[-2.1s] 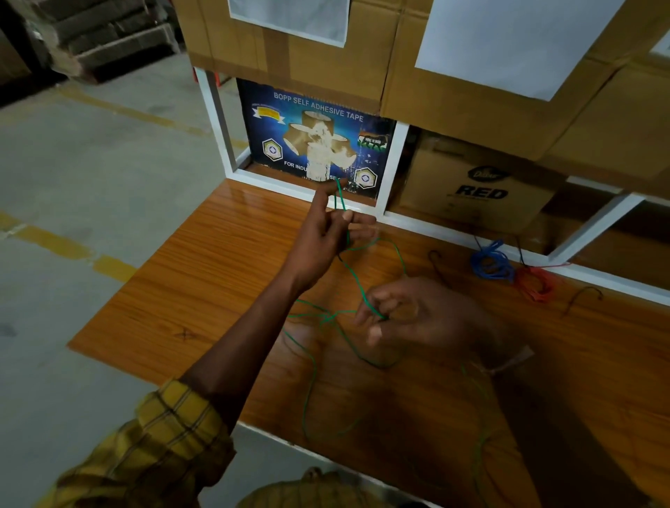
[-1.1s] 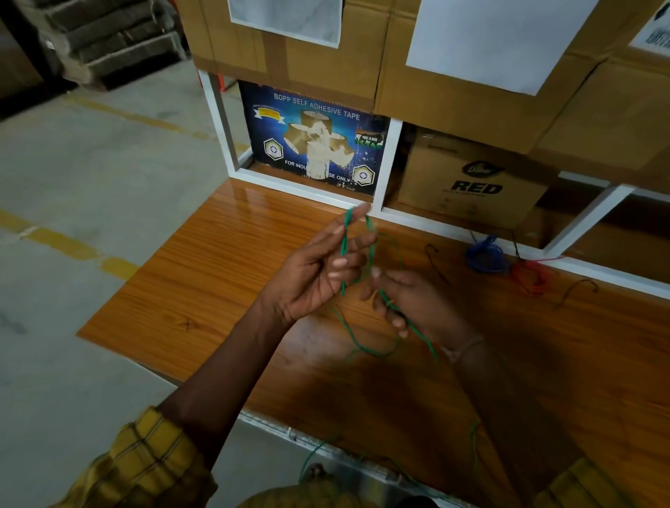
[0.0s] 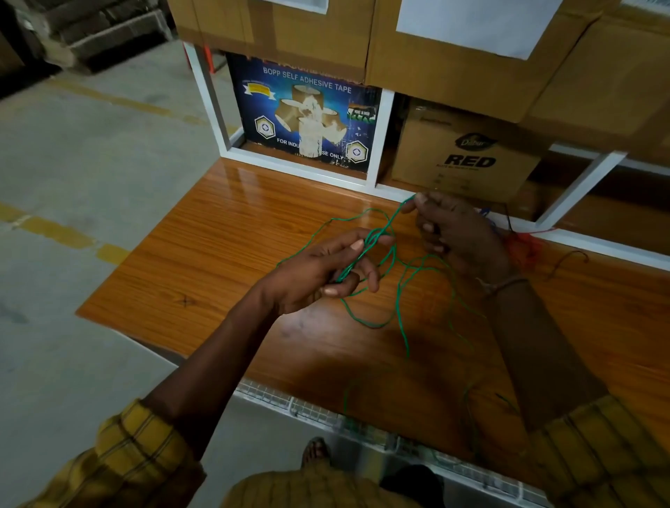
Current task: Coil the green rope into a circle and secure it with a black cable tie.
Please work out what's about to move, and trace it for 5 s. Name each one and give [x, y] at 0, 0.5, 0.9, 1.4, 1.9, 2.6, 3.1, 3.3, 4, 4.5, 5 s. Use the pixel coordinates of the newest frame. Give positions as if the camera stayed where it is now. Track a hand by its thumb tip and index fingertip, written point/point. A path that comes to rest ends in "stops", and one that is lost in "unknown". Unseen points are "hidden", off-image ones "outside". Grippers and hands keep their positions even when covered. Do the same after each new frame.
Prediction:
green rope: [366, 251] [350, 232] [362, 253] [371, 278] [343, 237] [367, 268] [345, 242] [340, 227] [361, 254] [374, 246] [359, 208]
left hand: [359, 243]/[385, 242] [352, 214]/[362, 193] [368, 247]/[374, 227] [371, 266]/[400, 268] [335, 217]/[353, 202] [369, 257]/[389, 253] [345, 225]/[371, 214] [336, 207]/[354, 195] [368, 244]/[382, 239] [374, 236]/[404, 225] [356, 189]/[368, 179]
right hand: [417, 196]/[406, 211] [346, 300]/[337, 313] [410, 271]/[407, 282] [410, 223]/[405, 238] [361, 305]/[374, 326] [419, 210]/[408, 231] [378, 275]/[375, 296] [356, 313]/[355, 327] [473, 172]/[444, 193] [399, 238]/[394, 252] [377, 302]/[378, 306]

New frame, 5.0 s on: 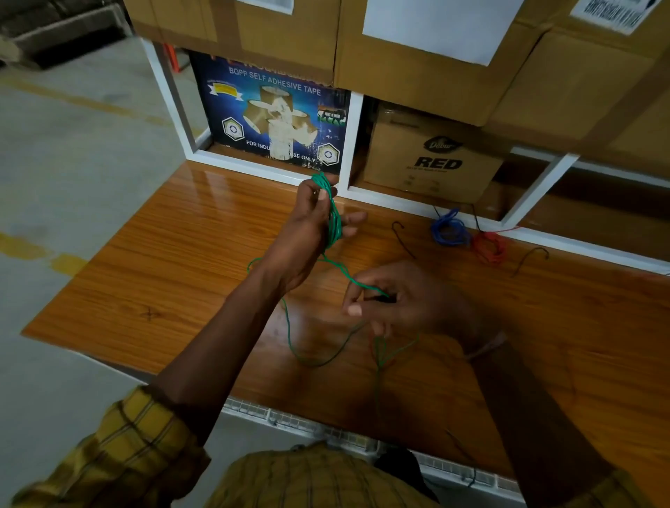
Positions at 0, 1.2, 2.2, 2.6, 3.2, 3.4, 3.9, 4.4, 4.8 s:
green rope: [331, 212] [395, 201] [428, 231] [412, 187] [392, 186] [398, 207] [413, 212] [404, 179] [428, 173]
left hand: [328, 193]/[339, 182] [398, 181]/[419, 168] [440, 221]/[458, 214] [419, 167]/[438, 151] [390, 192]/[386, 176] [393, 207]/[398, 197] [429, 198]/[457, 190] [406, 165]/[415, 148] [423, 176]/[422, 167]
right hand: [352, 308]/[353, 311] [397, 254]/[389, 254] [479, 149]/[465, 167] [430, 228]/[424, 250] [454, 222]/[446, 224] [480, 165]/[468, 177] [428, 186]/[421, 194] [407, 248]/[415, 263] [482, 204]/[462, 216]

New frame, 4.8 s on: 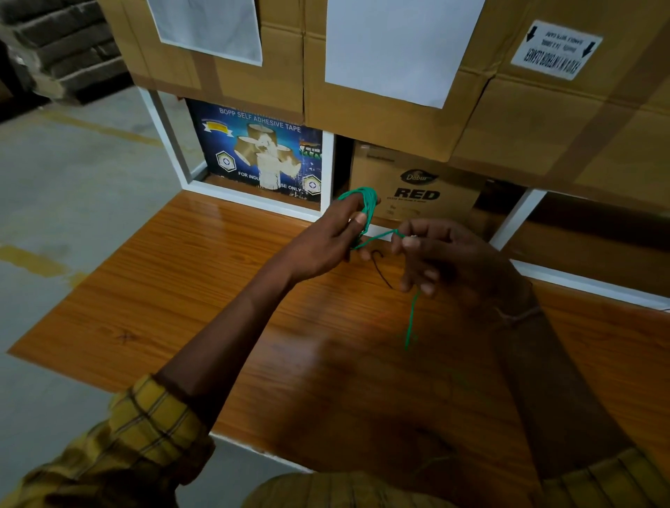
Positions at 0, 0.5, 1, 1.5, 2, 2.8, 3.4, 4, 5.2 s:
green rope: [365, 213] [350, 231] [359, 271] [362, 278] [337, 229] [358, 287] [386, 272] [429, 308] [372, 236]
left hand: [367, 215]/[371, 204] [353, 235]/[358, 230] [360, 269]/[379, 264] [360, 273]/[386, 268] [337, 221]/[360, 205] [358, 280]/[387, 272] [386, 257]/[407, 238] [424, 297]/[432, 282] [373, 231]/[380, 210]
right hand: [399, 247]/[392, 256] [419, 239]/[431, 262] [459, 163]/[452, 168] [427, 201]/[428, 213] [327, 296]/[320, 315] [396, 228]/[406, 239] [399, 327]/[386, 343] [499, 306]/[493, 325] [378, 330]/[394, 350]

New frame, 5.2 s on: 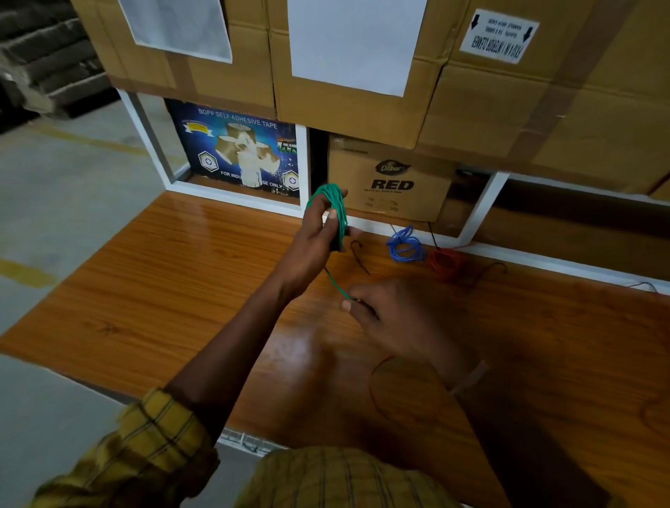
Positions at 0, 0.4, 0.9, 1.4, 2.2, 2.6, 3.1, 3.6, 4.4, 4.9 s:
green rope: [334, 213] [344, 244] [351, 263] [334, 222] [329, 220] [331, 216] [352, 235] [395, 259] [383, 294] [387, 291]
left hand: [337, 209]/[344, 191] [344, 249]/[353, 236] [348, 257]/[372, 248] [327, 204]/[349, 191] [318, 205]/[336, 196] [313, 210]/[334, 204] [324, 214]/[350, 220] [387, 243]/[386, 260] [365, 262]/[380, 276] [373, 265]/[372, 275]
right hand: [342, 301]/[357, 318] [378, 221]/[384, 228] [394, 200]/[397, 202] [349, 267]/[345, 262] [349, 249]/[349, 245] [326, 246]/[365, 230] [362, 257]/[402, 237] [445, 205]/[429, 219] [401, 294]/[409, 293] [405, 293]/[410, 294]

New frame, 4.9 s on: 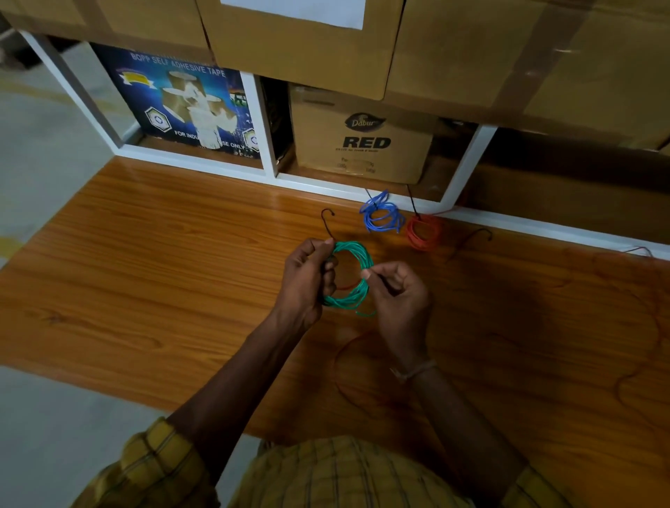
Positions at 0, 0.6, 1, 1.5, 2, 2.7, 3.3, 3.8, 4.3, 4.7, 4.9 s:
green rope: [347, 273] [280, 266] [267, 256] [275, 247] [285, 247] [296, 245] stops
black cable tie: [326, 223] [321, 219] [299, 194] [269, 232] [264, 202] [302, 205] [310, 212] [312, 219] [296, 194] [295, 199] [297, 201]
left hand: [332, 244]/[329, 256] [276, 237]/[272, 252] [259, 227]/[259, 238] [268, 220]/[265, 229] [277, 221]/[276, 223] [296, 204]/[306, 218] [300, 209]/[291, 213] [300, 215]/[299, 213] [295, 204]/[296, 215] [299, 202]/[302, 206] [299, 204]/[302, 207]
right hand: [368, 275]/[372, 277] [327, 236]/[335, 241] [321, 216]/[320, 219] [304, 234]/[297, 230] [298, 243]/[295, 244] [322, 202]/[344, 179] [334, 205]/[340, 195] [335, 210]/[338, 200] [315, 211]/[314, 201] [319, 211]/[316, 208] [321, 210]/[317, 209]

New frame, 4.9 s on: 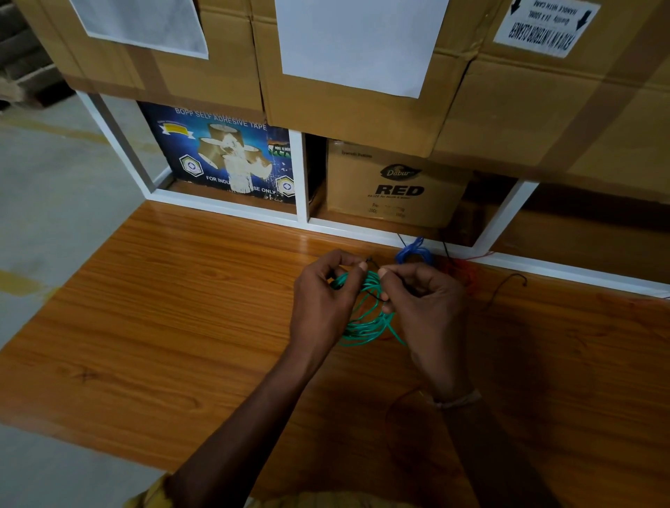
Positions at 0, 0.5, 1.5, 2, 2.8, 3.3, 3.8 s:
green rope: [362, 308] [363, 308] [361, 304] [360, 310] [360, 327] [355, 323] [336, 295]
black cable tie: [374, 268] [374, 269] [374, 278] [381, 291] [384, 272] [376, 271] [330, 247]
left hand: [362, 264]/[364, 267] [363, 271]/[366, 268] [360, 274]/[363, 268] [362, 280]/[365, 277] [360, 288]/[360, 294] [358, 296]/[352, 299] [332, 268]/[330, 270]
right hand: [387, 272]/[384, 271] [390, 273]/[385, 272] [384, 284]/[384, 279] [392, 278]/[386, 280] [413, 242]/[405, 243] [397, 232]/[392, 234] [360, 276]/[358, 274]

